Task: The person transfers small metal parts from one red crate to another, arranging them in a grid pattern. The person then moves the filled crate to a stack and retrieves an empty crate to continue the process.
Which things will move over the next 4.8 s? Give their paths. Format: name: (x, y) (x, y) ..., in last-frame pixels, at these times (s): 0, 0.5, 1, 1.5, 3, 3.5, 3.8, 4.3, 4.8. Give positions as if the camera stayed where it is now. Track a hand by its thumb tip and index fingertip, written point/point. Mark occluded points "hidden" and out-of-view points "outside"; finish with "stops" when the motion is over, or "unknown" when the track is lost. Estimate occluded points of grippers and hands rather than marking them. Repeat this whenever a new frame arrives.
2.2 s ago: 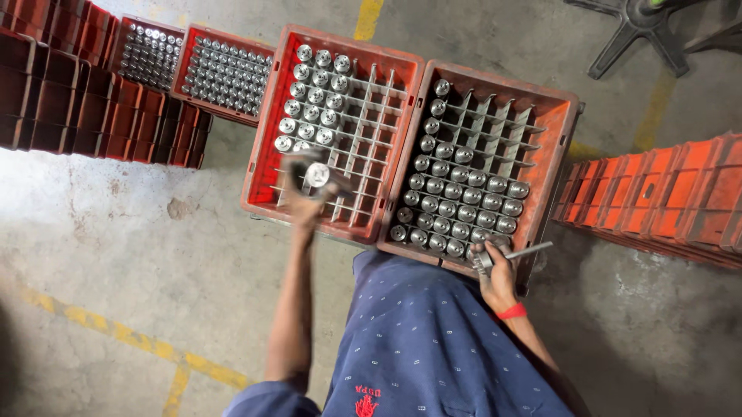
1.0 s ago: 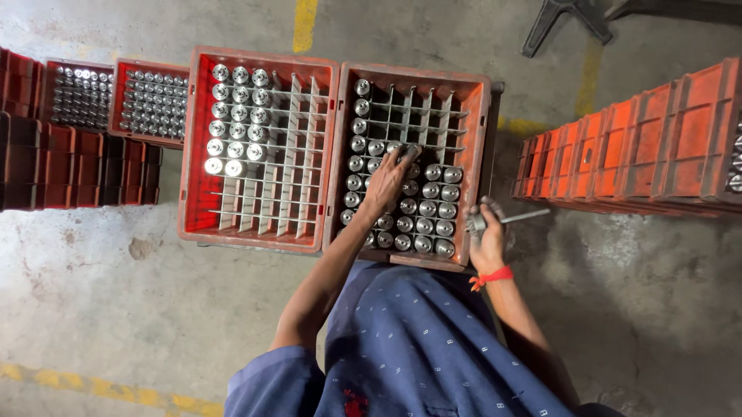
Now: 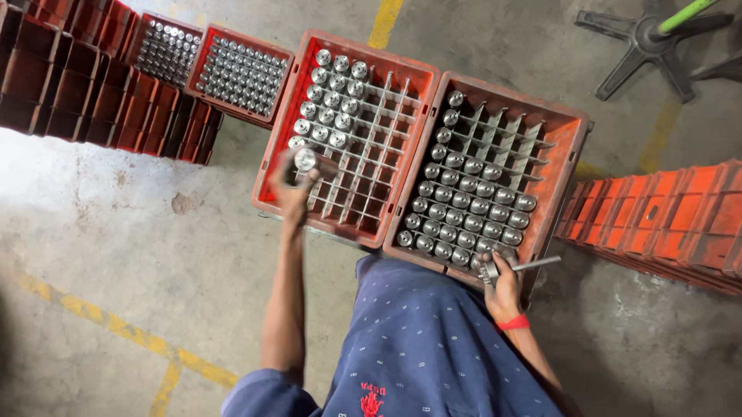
metal gauge tool with long rod: (506, 269) (491, 246) (553, 250) (534, 267) (502, 244) (545, 261) (533, 273) (509, 270) (491, 238)
shiny metal cylinder: (305, 160) (460, 258) (489, 212) (512, 178) stops
shiny metal cylinder: (297, 144) (297, 144) (297, 144) (297, 144) (479, 261) (531, 184) stops
shiny metal cylinder: (337, 139) (337, 139) (337, 139) (337, 139) (337, 139) (337, 139) (337, 139) (336, 142) (443, 245)
left hand: (320, 169)/(308, 151) (456, 270)/(457, 247) (488, 223)/(480, 192) (416, 179)/(422, 170) (483, 280)/(475, 258) (497, 199)/(519, 178) (387, 159)/(388, 143) (342, 145)/(325, 126) (445, 254)/(443, 234)
right hand: (493, 254)/(494, 248) (478, 229)/(478, 223) (547, 231)/(550, 224) (525, 248)/(528, 242) (490, 231)/(488, 227) (542, 241)/(542, 235) (526, 254)/(526, 247) (499, 253)/(500, 249) (477, 223)/(477, 216)

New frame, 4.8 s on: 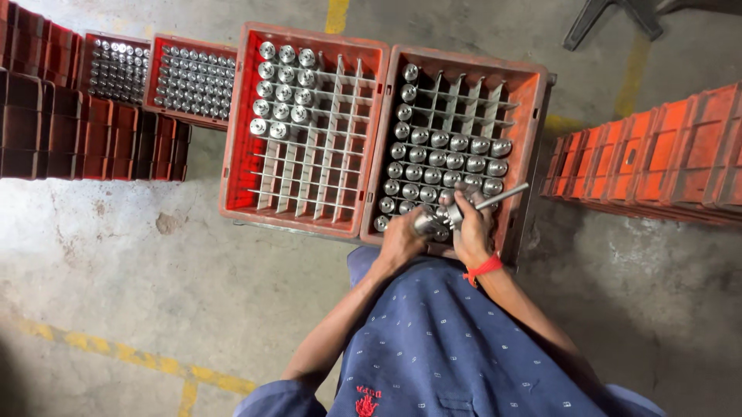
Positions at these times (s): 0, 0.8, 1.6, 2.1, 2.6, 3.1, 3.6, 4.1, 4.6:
metal gauge tool with long rod: (473, 208) (509, 217) (484, 232) (472, 211) (484, 221) (518, 225) (511, 239) (485, 232) (478, 231)
shiny metal cylinder: (425, 224) (422, 122) stops
shiny metal cylinder: (278, 130) (278, 130) (275, 131) (411, 210) (453, 238) (441, 120) stops
shiny metal cylinder: (259, 126) (259, 126) (259, 126) (259, 126) (259, 126) (259, 126) (261, 128) (297, 149) (443, 240)
left hand: (430, 232)/(426, 212) (412, 134)/(421, 100) (293, 134)/(276, 117) (417, 221)/(412, 194) (463, 258)/(453, 239) (422, 139)/(446, 112) (261, 128)/(246, 112) (337, 148)/(324, 142) (442, 254)/(447, 227)
right hand: (457, 195)/(456, 188) (499, 199)/(501, 193) (483, 212)/(464, 226) (459, 192)/(443, 202) (467, 206)/(456, 218) (509, 207)/(497, 209) (507, 220)/(495, 223) (477, 216)/(468, 219) (463, 212)/(447, 227)

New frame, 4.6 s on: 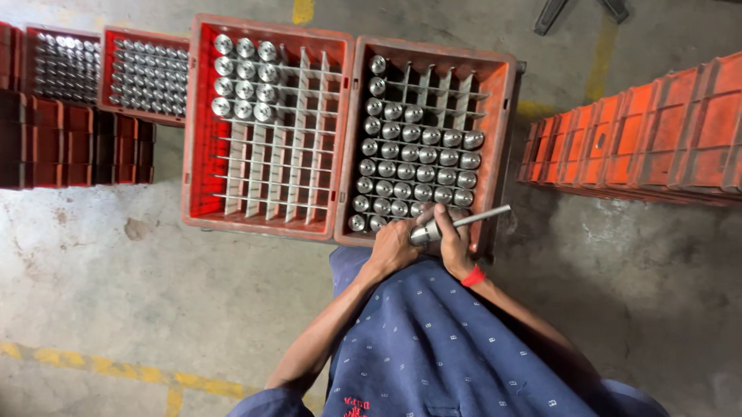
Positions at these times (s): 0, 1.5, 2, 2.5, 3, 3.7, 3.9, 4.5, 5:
metal gauge tool with long rod: (454, 224) (480, 238) (454, 214) (490, 207) (509, 230) (487, 238) (486, 241) (452, 227) (530, 219)
shiny metal cylinder: (421, 235) (435, 116) stops
shiny metal cylinder: (263, 112) (253, 123) (412, 233) (431, 218) (455, 119) stops
shiny metal cylinder: (242, 110) (242, 110) (242, 110) (242, 110) (242, 110) (245, 110) (229, 130) (419, 242) (446, 144)
left hand: (421, 248)/(425, 220) (272, 122)/(246, 110) (408, 246)/(410, 221) (441, 231)/(432, 205) (433, 143)/(448, 117) (261, 109)/(247, 96) (266, 139)/(243, 123) (424, 257)/(420, 238) (451, 161)/(442, 126)
right hand: (439, 206)/(424, 221) (471, 219)/(462, 220) (442, 198)/(427, 210) (483, 190)/(466, 199) (505, 211)/(491, 213) (482, 218)/(474, 219) (478, 221)/(471, 221) (435, 211)/(420, 227) (530, 199)/(515, 202)

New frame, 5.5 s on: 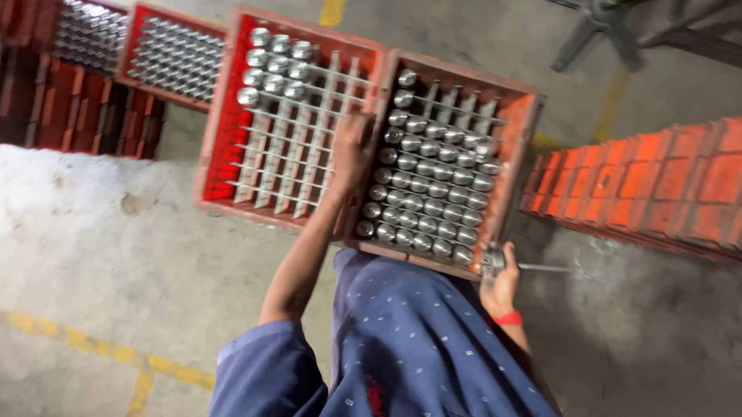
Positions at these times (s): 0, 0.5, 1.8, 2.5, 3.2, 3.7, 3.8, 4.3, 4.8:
metal gauge tool with long rod: (510, 265) (492, 263) (508, 212) (482, 175) (468, 237) (449, 236) (453, 231) (514, 217) (501, 242)
shiny metal cylinder: (248, 97) (247, 99) (413, 117) (420, 106) stops
shiny metal cylinder: (294, 89) (294, 89) (294, 89) (296, 92) (328, 145) (420, 249) (425, 249) (424, 175) (426, 86)
left hand: (373, 136)/(372, 113) (270, 98)/(242, 81) (415, 128)/(407, 95) (310, 102)/(285, 74) (364, 153)/(359, 151) (425, 267)/(420, 252) (429, 267)/(424, 255) (435, 186)/(418, 162) (378, 107)/(381, 85)
right hand: (508, 242)/(495, 244) (488, 243)/(481, 241) (504, 191)/(489, 194) (500, 156)/(486, 152) (461, 221)/(455, 222) (434, 220)/(420, 237) (437, 217)/(425, 234) (516, 198)/(502, 202) (501, 221)/(488, 225)

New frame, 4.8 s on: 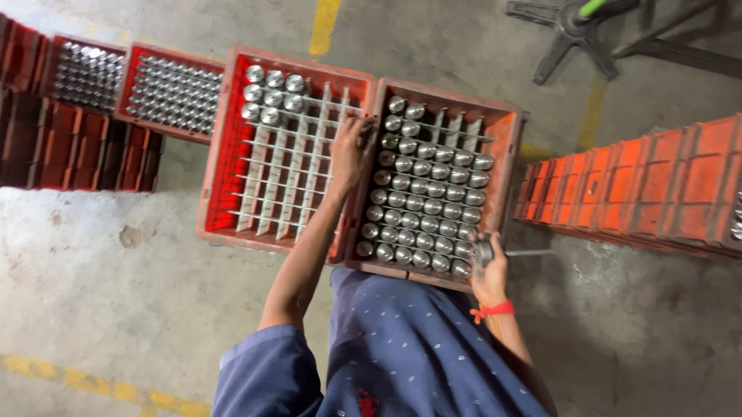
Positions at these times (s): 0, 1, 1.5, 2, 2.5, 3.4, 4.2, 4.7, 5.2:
metal gauge tool with long rod: (499, 253) (475, 261) (453, 250) (513, 238) (498, 268) (451, 248) (497, 236) (491, 262) (488, 274)
shiny metal cylinder: (270, 116) (285, 156) (419, 264) (415, 172) (430, 133) stops
shiny metal cylinder: (250, 111) (250, 111) (250, 111) (250, 111) (250, 111) (340, 197) (417, 210) (433, 114) (433, 114)
left hand: (370, 130)/(372, 110) (310, 162)/(287, 138) (427, 277)/(422, 256) (426, 181)/(409, 153) (327, 120)/(309, 82) (362, 201)/(356, 201) (428, 224)/(412, 199) (397, 141)/(405, 120) (314, 99)/(290, 93)
right hand: (497, 232)/(484, 237) (468, 244)/(462, 244) (441, 232)/(427, 246) (509, 219)/(495, 221) (495, 247)/(485, 249) (442, 231)/(432, 237) (491, 218)/(480, 219) (490, 242)/(476, 245) (486, 254)/(475, 254)

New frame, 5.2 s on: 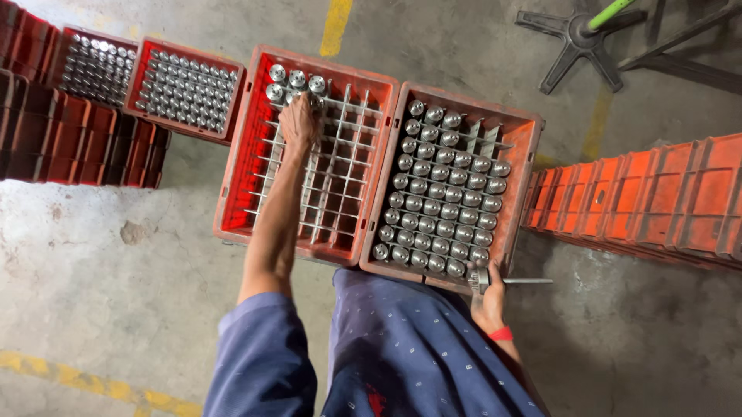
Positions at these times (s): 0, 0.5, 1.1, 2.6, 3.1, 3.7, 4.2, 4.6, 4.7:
metal gauge tool with long rod: (496, 280) (474, 255) (462, 251) (497, 293) (465, 243) (481, 246) (515, 262) (505, 274) (504, 276)
shiny metal cylinder: (313, 103) (386, 205) (438, 268) (467, 142) stops
shiny metal cylinder: (317, 83) (317, 83) (317, 83) (311, 88) (417, 248) (441, 258) (457, 123) (469, 125) (469, 125)
left hand: (330, 101)/(306, 94) (405, 211)/(395, 212) (444, 286)/(436, 266) (328, 90)/(309, 71) (426, 258)/(416, 242) (448, 275)/(441, 251) (445, 128)/(464, 107) (333, 115)/(310, 82) (311, 105)/(281, 74)
right hand: (495, 260)/(484, 259) (466, 238)/(456, 240) (449, 237)/(437, 250) (496, 271)/(483, 272) (457, 228)/(445, 235) (478, 228)/(461, 237) (517, 241)/(500, 244) (506, 252)/(494, 254) (502, 253)/(490, 256)

